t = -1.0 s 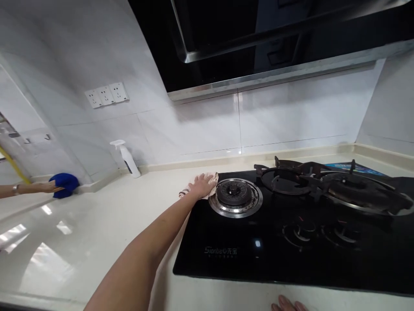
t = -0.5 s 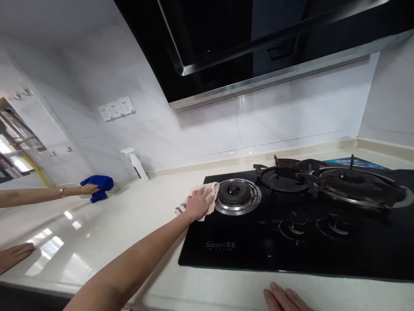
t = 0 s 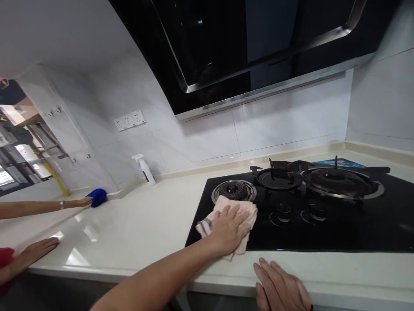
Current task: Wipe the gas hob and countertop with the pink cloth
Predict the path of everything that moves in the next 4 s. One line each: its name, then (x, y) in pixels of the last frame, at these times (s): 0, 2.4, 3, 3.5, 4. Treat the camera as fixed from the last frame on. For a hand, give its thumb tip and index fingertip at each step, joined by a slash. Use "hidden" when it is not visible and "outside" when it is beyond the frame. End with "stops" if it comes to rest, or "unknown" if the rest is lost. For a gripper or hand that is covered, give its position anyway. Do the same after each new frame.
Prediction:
pink cloth with purple stripe: (230, 224) (205, 280) (121, 275) (178, 282) (210, 285)
left hand: (250, 227)/(250, 214) outside/(208, 271) (119, 284)/(117, 262) (193, 297)/(181, 267) (199, 293)/(215, 280)

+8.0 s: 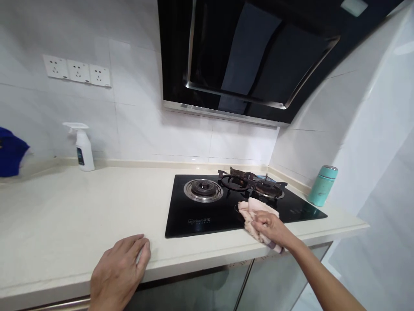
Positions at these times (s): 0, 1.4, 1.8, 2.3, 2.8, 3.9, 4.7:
pink cloth with purple stripe: (260, 222) (262, 224) (269, 227) (282, 226) (175, 254) (186, 259) (202, 240)
right hand: (251, 221)/(264, 232) (257, 209)/(259, 214) (269, 222)/(268, 214) (275, 217)/(277, 212) (153, 279)/(164, 242) (173, 273)/(183, 252) (215, 222)/(210, 214)

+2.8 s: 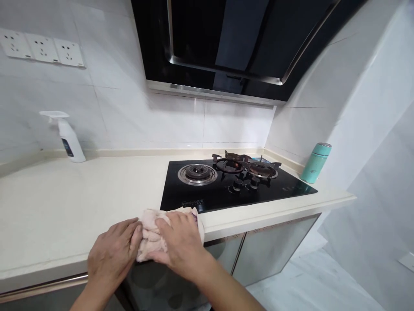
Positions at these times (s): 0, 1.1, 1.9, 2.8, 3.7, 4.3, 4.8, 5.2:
pink cloth with purple stripe: (168, 233) (180, 237) (195, 219) (147, 238) (200, 239) (135, 258) (50, 273) (147, 251)
left hand: (139, 229)/(141, 224) (140, 229)/(143, 227) (137, 232)/(141, 227) (159, 231)/(156, 221) (218, 250)/(207, 228) (149, 273)/(145, 241) (74, 264)/(64, 246) (166, 245)/(154, 235)
right hand: (147, 256)/(157, 224) (167, 250)/(177, 231) (207, 203)/(203, 196) (223, 208)/(222, 199) (227, 210)/(224, 200) (224, 209)/(223, 198) stops

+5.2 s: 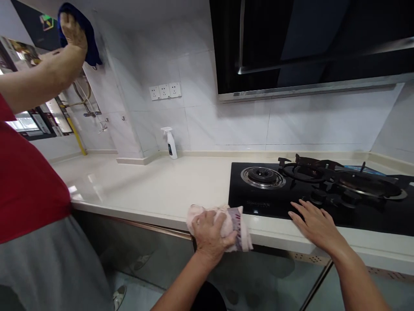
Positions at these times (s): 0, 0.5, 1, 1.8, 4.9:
pink cloth with purple stripe: (220, 227) (258, 234) (260, 238) (248, 234) (311, 215)
left hand: (234, 229)/(225, 217) (278, 253)/(268, 223) (258, 238)/(253, 218) (213, 205)/(214, 200) (211, 208)/(210, 201)
right hand: (292, 214)/(292, 205) (294, 214)/(293, 204) (281, 205)/(275, 200) (242, 229)/(238, 216) (314, 207)/(320, 198)

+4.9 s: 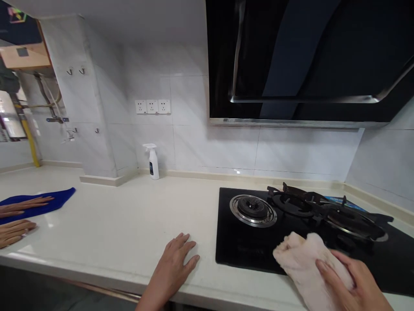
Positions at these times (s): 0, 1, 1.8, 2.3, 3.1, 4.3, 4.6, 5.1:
pink cloth with purple stripe: (312, 269) (229, 241) (279, 218) (240, 251) (340, 285) (216, 248) (221, 246) (206, 231)
left hand: (195, 256)/(195, 244) (195, 251)/(194, 241) (195, 248)/(194, 239) (195, 246)/(194, 237) (195, 246)/(194, 236) (201, 241)/(199, 227) (240, 251)/(227, 226) (215, 234)/(212, 220)
right hand: (315, 259)/(318, 245) (219, 242)/(218, 229) (269, 219)/(274, 212) (235, 256)/(236, 243) (330, 283)/(332, 274) (265, 255)/(264, 242) (267, 261)/(266, 244) (269, 263)/(267, 245)

